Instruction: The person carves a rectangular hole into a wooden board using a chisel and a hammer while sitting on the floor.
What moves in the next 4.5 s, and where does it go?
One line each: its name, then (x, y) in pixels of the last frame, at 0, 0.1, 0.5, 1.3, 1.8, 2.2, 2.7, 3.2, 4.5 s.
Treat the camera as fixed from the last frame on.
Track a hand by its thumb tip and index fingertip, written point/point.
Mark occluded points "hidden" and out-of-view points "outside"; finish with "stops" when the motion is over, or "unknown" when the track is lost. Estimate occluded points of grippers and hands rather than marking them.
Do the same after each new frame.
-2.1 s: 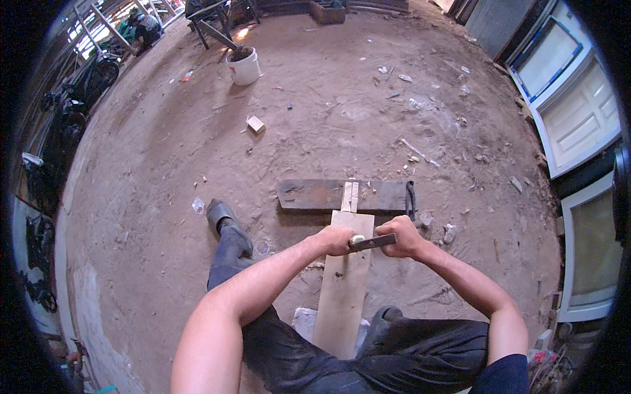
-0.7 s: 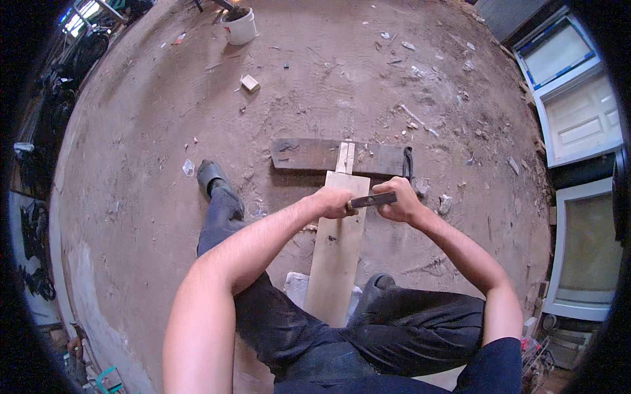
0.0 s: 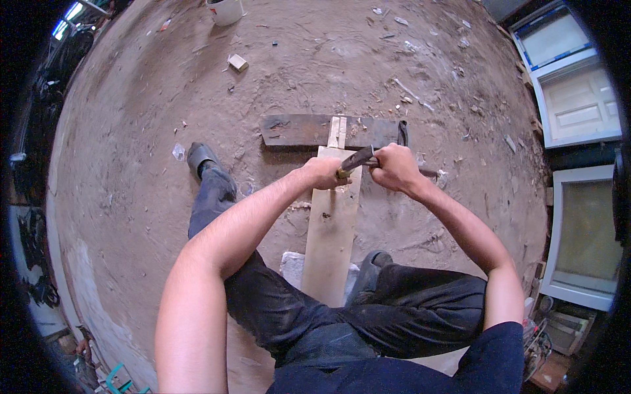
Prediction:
hammer with dark handle: (372, 161) (375, 158) (374, 172) (378, 166) (365, 178) (355, 191) (353, 194) (358, 187) (371, 179)
yellow-handled chisel: (341, 174) (342, 173) (344, 167) (346, 172) (346, 174) (347, 173) (346, 174) (345, 156) (324, 183)
left hand: (350, 183)/(340, 174) (349, 182)/(340, 175) (336, 179)/(334, 175) (349, 184)/(339, 177) (348, 187)/(341, 179) (347, 187)/(341, 179) (345, 187)/(341, 178) (354, 166)/(349, 156) (319, 191)/(309, 194)
right hand: (375, 163)/(377, 161) (375, 167)/(376, 164) (376, 181)/(375, 178) (377, 173)/(381, 166) (363, 185)/(361, 170) (356, 198)/(354, 175) (351, 203)/(365, 187) (357, 200)/(365, 184) (372, 187)/(377, 190)

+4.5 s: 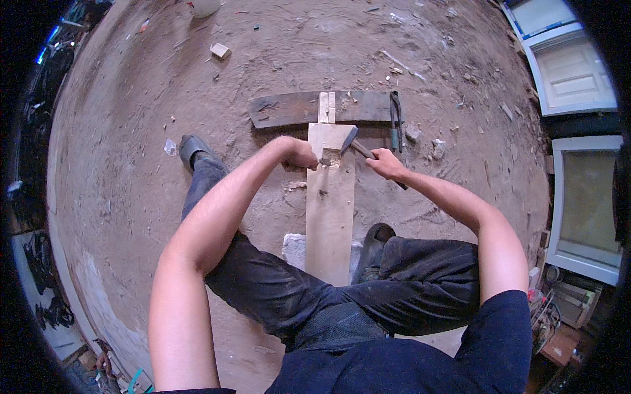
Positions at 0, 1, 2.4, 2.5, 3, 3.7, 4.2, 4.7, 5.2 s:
hammer with dark handle: (366, 153) (365, 150) (363, 138) (360, 126) (359, 151) (351, 149) (352, 154) (353, 156) (355, 148)
yellow-handled chisel: (317, 161) (318, 167) (316, 158) (310, 158) (308, 148) stops
left hand: (313, 170)/(303, 173) (306, 179)/(304, 171) (301, 170)/(295, 165) (301, 171)/(292, 169) (291, 154)/(288, 156) (298, 160)/(288, 158) stops
right hand: (368, 161)/(373, 164) (368, 160)/(374, 163) (369, 144)/(370, 135) (366, 138)/(366, 127) (362, 159)/(368, 156) (351, 161)/(357, 154) (356, 160)/(358, 153) stops

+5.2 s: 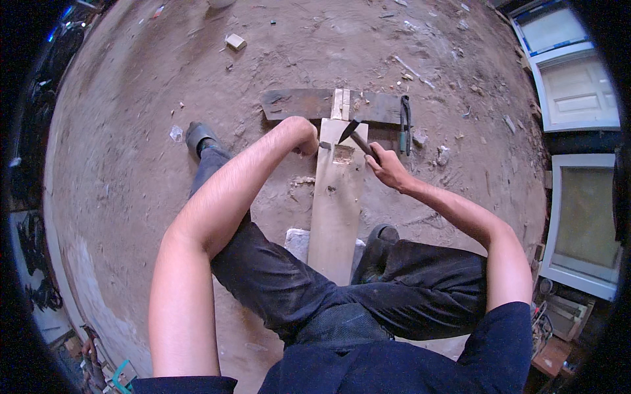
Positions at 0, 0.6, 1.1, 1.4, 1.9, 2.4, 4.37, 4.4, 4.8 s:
hammer with dark handle: (365, 147) (364, 151) (371, 158) (370, 153) (372, 148) (375, 147) (371, 150) (371, 150) (372, 144)
yellow-handled chisel: (318, 144) (319, 145) (329, 158) (331, 164) (343, 173) (342, 172) (340, 179) (339, 179) (333, 164)
left hand: (313, 150)/(298, 153) (310, 153)/(297, 153) (316, 167)/(311, 169) (325, 179)/(315, 181) (352, 186)/(350, 192) (343, 192)/(343, 199) (348, 191)/(346, 200) (346, 192)/(344, 200) (320, 182)/(319, 178)
right hand: (366, 159)/(370, 152) (365, 162)/(371, 157) (371, 167)/(377, 165) (369, 161)/(374, 159) (369, 151)/(374, 154) (371, 151)/(375, 155) (369, 155)/(375, 158) (368, 155)/(374, 158) (373, 152)/(379, 149)

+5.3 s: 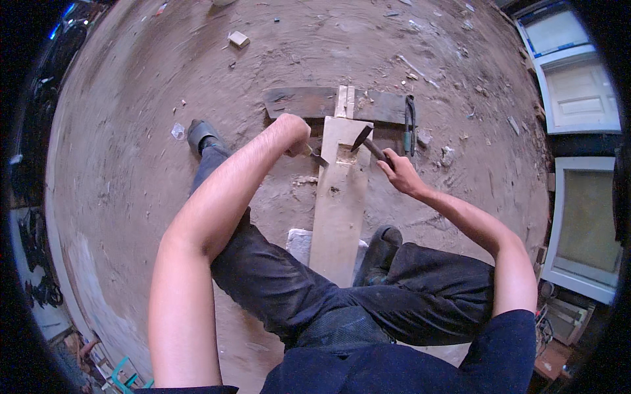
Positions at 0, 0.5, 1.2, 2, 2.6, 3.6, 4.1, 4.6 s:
hammer with dark handle: (377, 152) (368, 151) (369, 149) (370, 136) (368, 143) stops
yellow-handled chisel: (310, 152) (298, 152) stops
left hand: (285, 153)/(289, 147) (279, 160)/(273, 153) (289, 149)/(281, 142) (285, 149)/(279, 144) stops
right hand: (379, 164)/(385, 158) (375, 161)/(378, 152) (378, 158)/(381, 151) (375, 150)/(379, 143) (375, 155)/(378, 147) (375, 151)/(378, 143) (377, 151)/(378, 145) (374, 155)/(377, 149)

